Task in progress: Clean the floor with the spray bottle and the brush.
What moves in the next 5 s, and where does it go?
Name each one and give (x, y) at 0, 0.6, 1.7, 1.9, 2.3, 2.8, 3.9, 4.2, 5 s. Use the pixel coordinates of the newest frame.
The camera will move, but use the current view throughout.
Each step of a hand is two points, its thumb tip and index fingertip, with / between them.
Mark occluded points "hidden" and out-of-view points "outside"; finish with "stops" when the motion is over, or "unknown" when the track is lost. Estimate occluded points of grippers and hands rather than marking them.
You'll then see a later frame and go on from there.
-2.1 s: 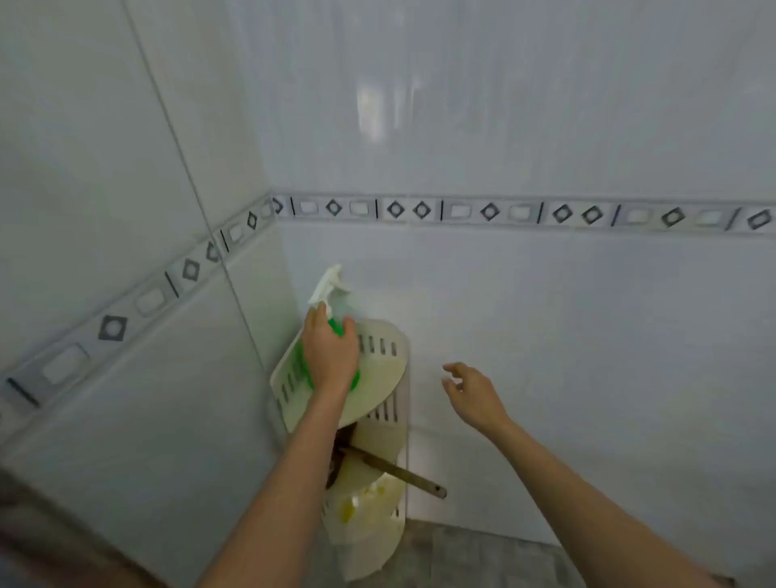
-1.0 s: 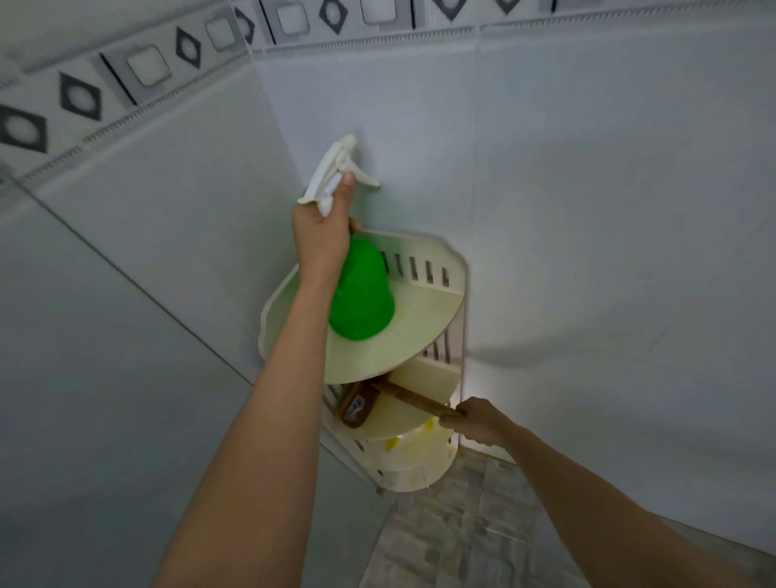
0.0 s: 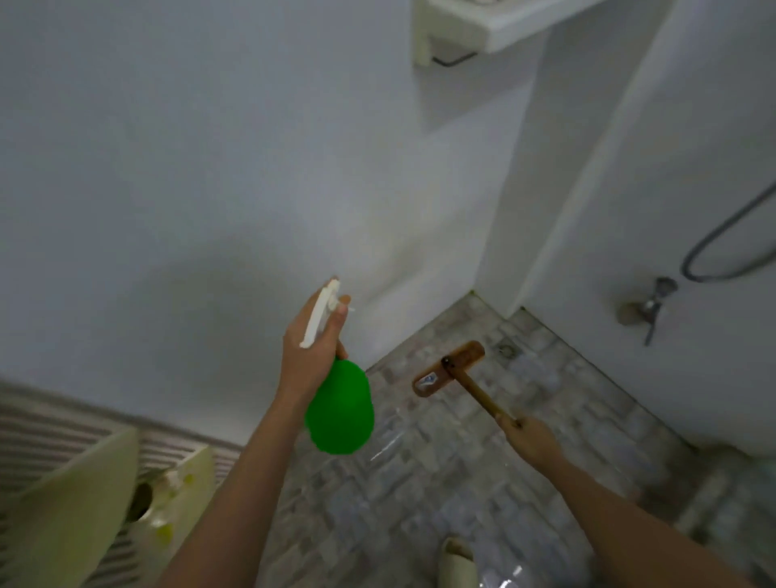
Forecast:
green spray bottle with white trigger: (336, 382) (454, 416) (444, 439) (444, 438) (441, 440) (416, 445) (413, 455) (419, 452) (419, 419)
wooden scrub brush with yellow bristles: (461, 378) (550, 395) (545, 421) (539, 431) (523, 428) (513, 414) (510, 413) (510, 416) (481, 398)
left hand: (341, 305)/(338, 281) (491, 378)/(488, 386) (492, 418)/(474, 426) (490, 418)/(473, 427) (487, 421)/(471, 430) (451, 417)/(440, 430) (451, 425)/(441, 441) (458, 421)/(448, 436) (436, 386)/(444, 391)
right hand: (497, 413)/(515, 441) (550, 421)/(551, 430) (556, 440)/(550, 421) (556, 441)/(556, 440) (539, 438)/(534, 430) (530, 422)/(525, 420) (528, 425)/(527, 424) (523, 430)/(518, 413) (498, 403)/(492, 401)

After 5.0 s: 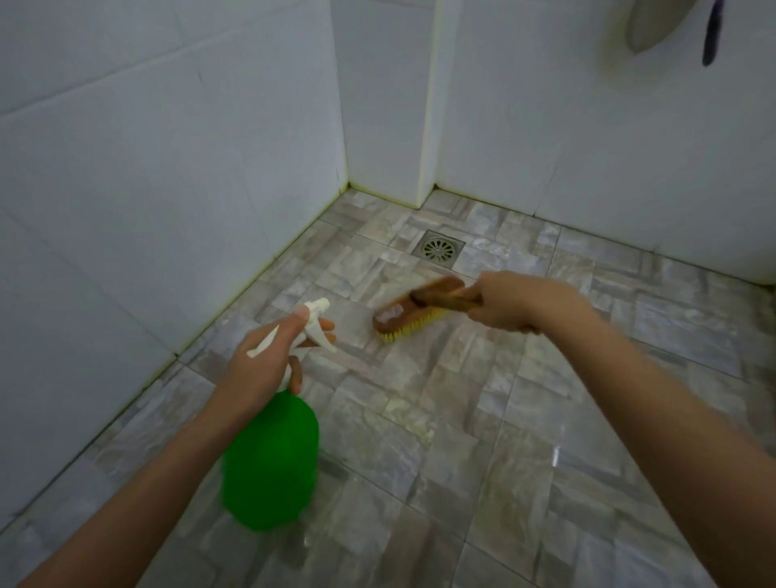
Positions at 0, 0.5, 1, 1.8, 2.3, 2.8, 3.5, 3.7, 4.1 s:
green spray bottle with white trigger: (276, 424) (248, 347) (232, 313) (250, 321) (230, 362) (152, 426) outside outside outside
wooden scrub brush with yellow bristles: (430, 301) (355, 257) (331, 208) (381, 228) (362, 228) (298, 303) (224, 411) (142, 404) (90, 477)
left hand: (300, 306)/(330, 315) (237, 239)/(268, 244) (209, 212)/(241, 215) (233, 224)/(266, 233) (214, 249)/(250, 255) (128, 294)/(174, 298) outside/(44, 422) outside/(1, 486) outside
right hand: (472, 306)/(456, 311) (389, 262)/(364, 264) (369, 219)/(356, 207) (411, 212)/(403, 212) (393, 243)/(384, 237) (336, 296)/(311, 290) (262, 379)/(236, 386) (207, 403)/(183, 392) (163, 461)/(103, 460)

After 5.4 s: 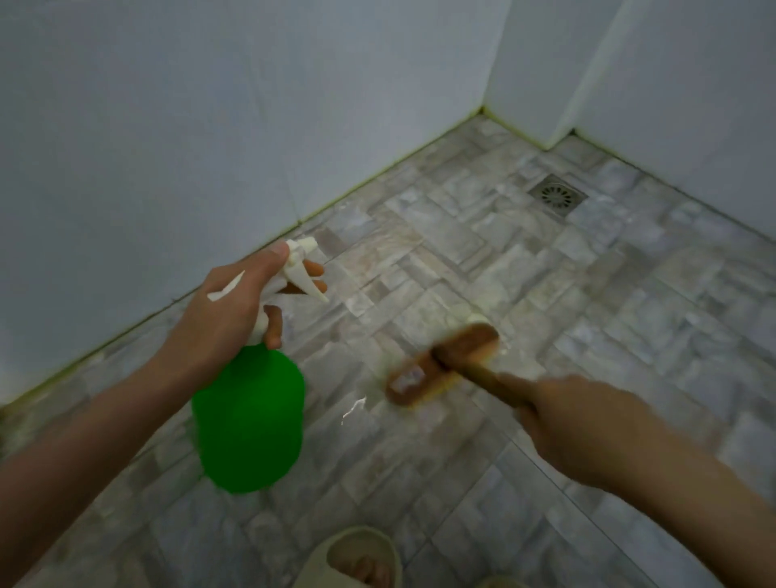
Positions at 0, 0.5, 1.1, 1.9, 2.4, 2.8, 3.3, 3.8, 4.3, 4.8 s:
green spray bottle with white trigger: (253, 382) (345, 347) (256, 368) (463, 354) (609, 417) (675, 445) (730, 391) (749, 348) (742, 319) (693, 291)
wooden scrub brush with yellow bristles: (461, 366) (503, 297) (409, 373) (632, 368) outside outside outside outside outside outside
left hand: (282, 245)/(318, 264) (398, 227)/(427, 250) (307, 245)/(333, 269) (555, 256)/(571, 288) (753, 346)/(757, 384) outside outside outside outside outside
right hand: (506, 396)/(482, 375) (551, 338)/(527, 307) (471, 387)/(435, 362) (679, 455)/(664, 386) outside outside outside outside outside outside

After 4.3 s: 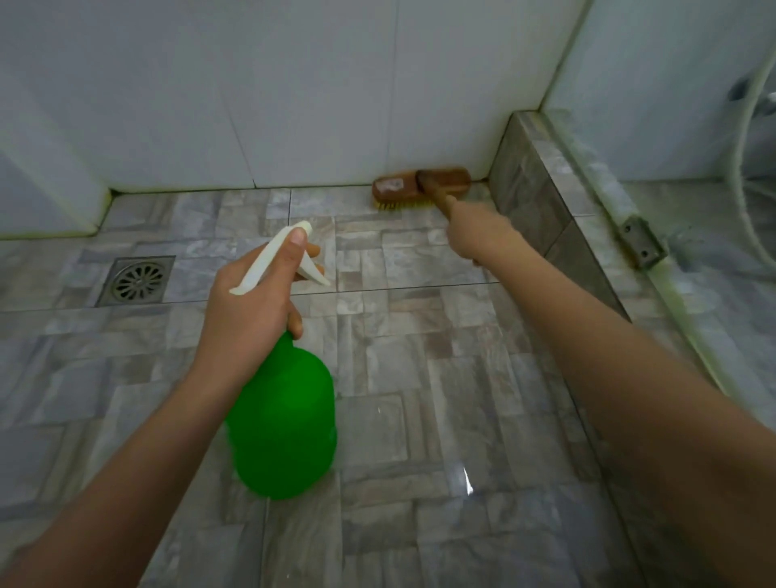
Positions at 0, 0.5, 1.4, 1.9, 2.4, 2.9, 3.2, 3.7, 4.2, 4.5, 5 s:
green spray bottle with white trigger: (281, 379) (210, 393) outside outside outside outside outside outside outside outside outside
wooden scrub brush with yellow bristles: (430, 190) (363, 205) (174, 206) (141, 290) (234, 343) outside outside outside (179, 494) outside outside
left hand: (299, 224)/(325, 245) (215, 220)/(252, 246) outside/(15, 281) outside outside outside outside outside outside outside outside
right hand: (461, 232)/(433, 198) (387, 246)/(372, 219) (208, 246)/(192, 214) (187, 309)/(163, 275) (305, 393)/(255, 343) outside outside outside/(346, 561) (280, 538)/(216, 476) outside (21, 500)/outside

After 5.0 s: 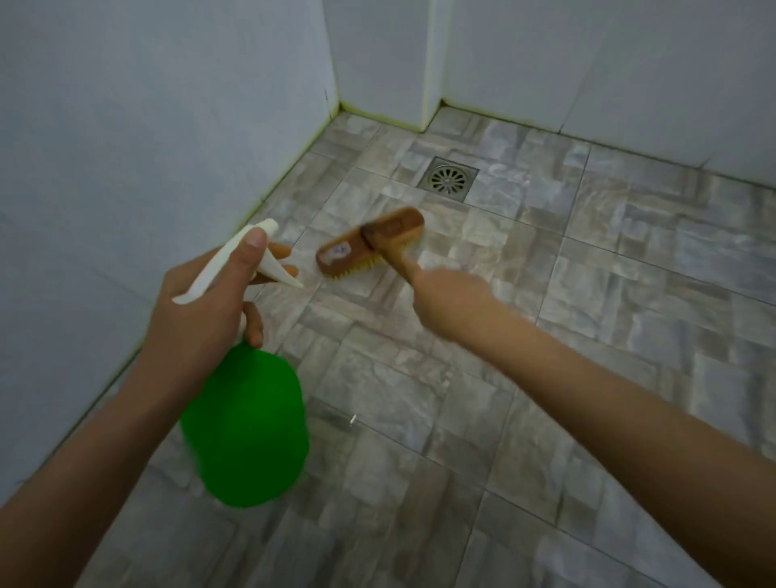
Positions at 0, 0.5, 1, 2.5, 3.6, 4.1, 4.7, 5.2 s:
green spray bottle with white trigger: (242, 381) (210, 349) (208, 337) (290, 317) (296, 314) (292, 316) (293, 309) (297, 299)
wooden scrub brush with yellow bristles: (382, 245) (330, 206) (345, 175) (485, 156) (472, 163) (474, 175) (469, 176) (482, 154)
left hand: (258, 228)/(288, 237) (179, 198)/(218, 207) (187, 197)/(225, 211) (284, 175)/(317, 188) (294, 166)/(322, 180) (284, 177)/(319, 187) (290, 181)/(324, 189) (296, 175)/(327, 190)
right hand: (431, 287)/(393, 252) (367, 232)/(335, 199) (378, 192)/(351, 166) (506, 190)/(497, 159) (487, 233)/(479, 185) (482, 227)/(493, 176) (469, 183)/(474, 177) (485, 169)/(480, 145)

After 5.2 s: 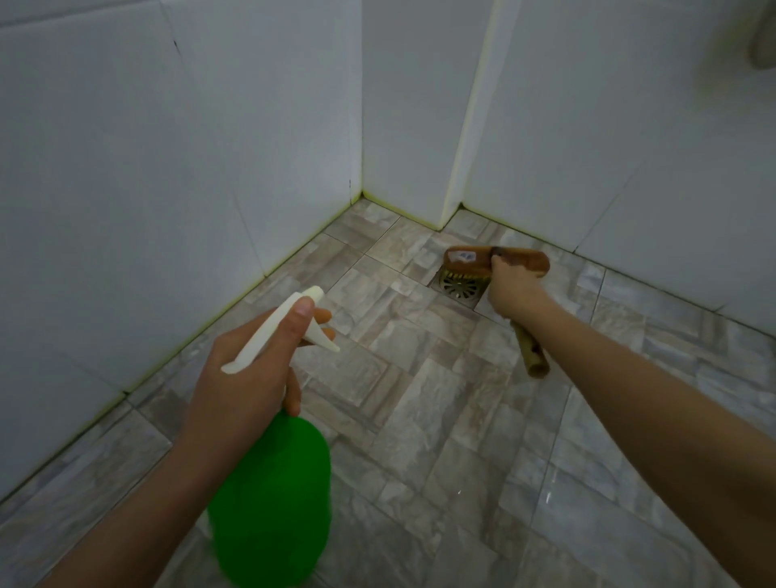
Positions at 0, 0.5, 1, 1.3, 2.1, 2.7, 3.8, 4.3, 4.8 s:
green spray bottle with white trigger: (275, 453) (294, 448) (291, 457) (256, 459) (122, 466) (140, 486) outside outside outside
wooden scrub brush with yellow bristles: (500, 267) (489, 283) (504, 264) (467, 268) (358, 232) (339, 263) (249, 442) (181, 573) outside
left hand: (304, 299)/(336, 316) (320, 300)/(350, 314) (315, 298)/(348, 310) (281, 292)/(314, 314) (126, 300)/(180, 313) (168, 309)/(209, 333) (16, 438)/(99, 436) outside outside
right hand: (501, 283)/(498, 257) (495, 311)/(492, 274) (506, 283)/(506, 250) (467, 291)/(466, 255) (362, 252)/(354, 223) (371, 293)/(346, 259) (292, 459)/(257, 413) (218, 566)/(179, 531) outside

